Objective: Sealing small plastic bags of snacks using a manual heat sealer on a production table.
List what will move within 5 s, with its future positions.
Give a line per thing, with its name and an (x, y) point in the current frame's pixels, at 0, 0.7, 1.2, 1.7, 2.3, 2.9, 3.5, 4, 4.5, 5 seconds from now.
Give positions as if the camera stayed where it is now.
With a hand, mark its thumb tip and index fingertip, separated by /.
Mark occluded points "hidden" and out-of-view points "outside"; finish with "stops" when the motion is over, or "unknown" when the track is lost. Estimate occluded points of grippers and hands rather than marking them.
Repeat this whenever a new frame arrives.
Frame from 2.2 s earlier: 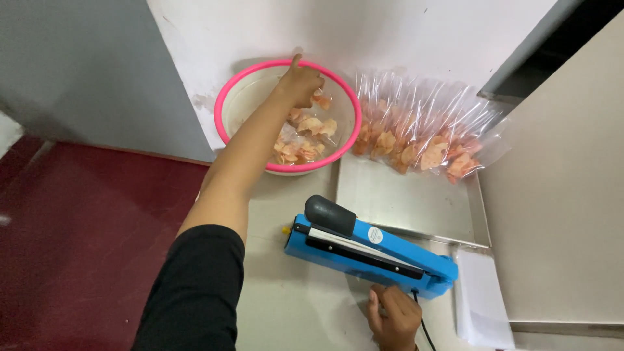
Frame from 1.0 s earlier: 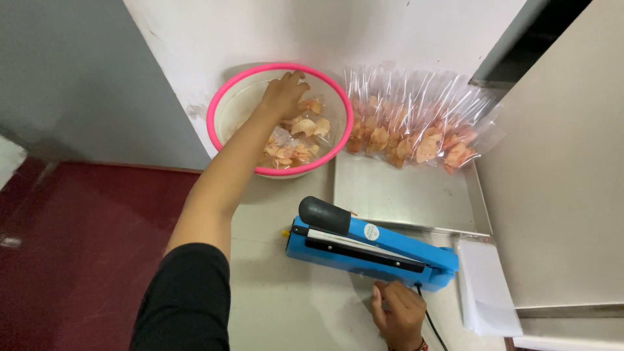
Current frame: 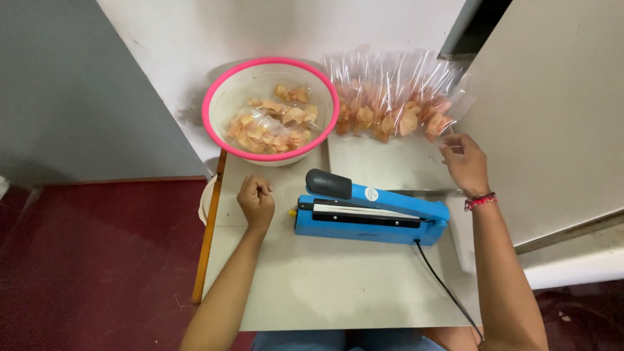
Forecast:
small clear bag of chips: (441, 122) (437, 125) (470, 137) (404, 244) (370, 257) (364, 256) (362, 246) (363, 240) stops
left hand: (260, 184)/(266, 196) (258, 185)/(264, 196) (247, 198)/(254, 200) (369, 269)/(359, 238) (358, 242)/(370, 236) (349, 230)/(359, 235) (362, 243)/(361, 245) (362, 241)/(363, 240) stops
right hand: (444, 144)/(446, 139) (456, 122)/(455, 118) (498, 131)/(496, 125) (419, 239)/(426, 228) (383, 253)/(379, 244) (370, 260)/(376, 234) (373, 246)/(379, 222) (427, 184)/(413, 187) (378, 185)/(378, 176) (373, 190)/(378, 176)

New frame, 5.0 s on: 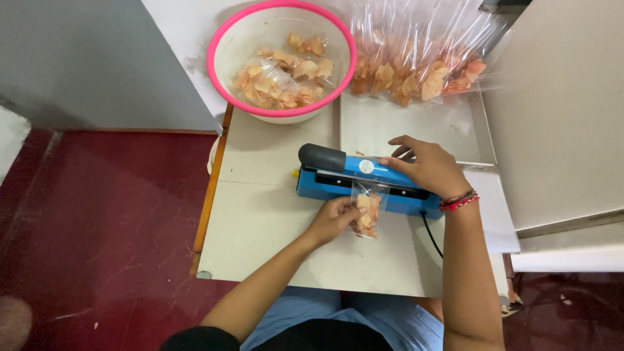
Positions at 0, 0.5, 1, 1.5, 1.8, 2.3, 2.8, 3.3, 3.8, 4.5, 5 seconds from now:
left hand: (368, 208)/(367, 209) (368, 207)/(370, 206) (368, 207)/(370, 207) (367, 205)/(367, 212) (369, 208)/(366, 210) (369, 206)/(367, 209) (373, 207)/(365, 217) (373, 207)/(364, 219) stops

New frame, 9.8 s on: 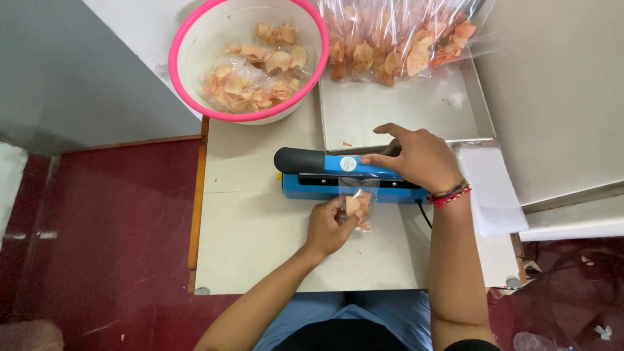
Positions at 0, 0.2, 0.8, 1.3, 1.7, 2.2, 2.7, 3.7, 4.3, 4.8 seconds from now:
left hand: (363, 213)/(355, 217) (363, 213)/(355, 213) (361, 216)/(351, 203) (360, 215)/(343, 203) (274, 166)/(264, 158) (281, 154)/(304, 143) (279, 158)/(306, 153) (277, 159)/(302, 148) (274, 161)/(281, 137) (274, 160)/(293, 142)
right hand: (363, 159)/(377, 135) (363, 159)/(376, 134) (362, 158)/(376, 134) (361, 158)/(377, 135) (363, 159)/(376, 136) (362, 162)/(374, 137) (410, 203)/(407, 197) (349, 235)/(367, 192) (348, 234)/(360, 197) (348, 234)/(359, 196)

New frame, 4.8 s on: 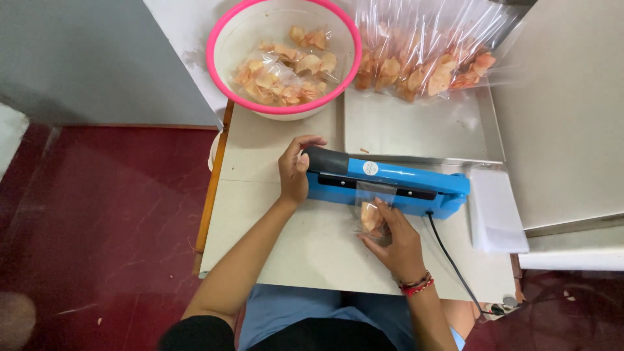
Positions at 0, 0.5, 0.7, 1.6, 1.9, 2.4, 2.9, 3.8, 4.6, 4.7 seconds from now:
left hand: (304, 152)/(321, 140) (305, 152)/(322, 142) (306, 150)/(321, 141) (310, 148)/(327, 141) (315, 141)/(331, 137) (312, 154)/(321, 147) (311, 158)/(319, 151) (309, 159)/(316, 154) stops
right hand: (360, 235)/(377, 199) (361, 236)/(377, 199) (361, 235)/(378, 199) (359, 242)/(370, 208) (358, 246)/(374, 206) (360, 240)/(383, 198) (361, 239)/(382, 198) (363, 239)/(389, 196) stops

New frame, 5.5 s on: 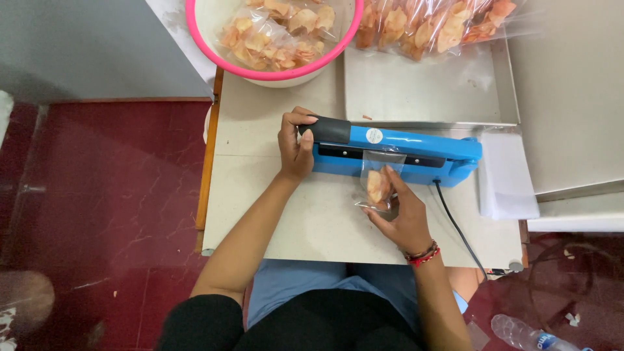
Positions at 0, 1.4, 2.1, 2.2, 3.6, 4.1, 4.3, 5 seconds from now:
small clear bag of chips: (379, 183) (378, 186) (379, 186) (379, 185) (376, 185) (371, 190) (373, 194) (379, 204)
left hand: (307, 129)/(311, 123) (292, 109)/(306, 91) (365, 129)/(374, 128) (371, 129)/(374, 129) (360, 118)/(371, 116) (353, 186)/(362, 172) (378, 181)/(384, 162) (373, 194)/(372, 190)
right hand: (364, 209)/(389, 165) (368, 212)/(386, 170) (369, 214)/(387, 170) (369, 213)/(386, 170) (368, 212)/(379, 175) (370, 209)/(373, 180) (373, 210)/(384, 178) (366, 222)/(396, 176)

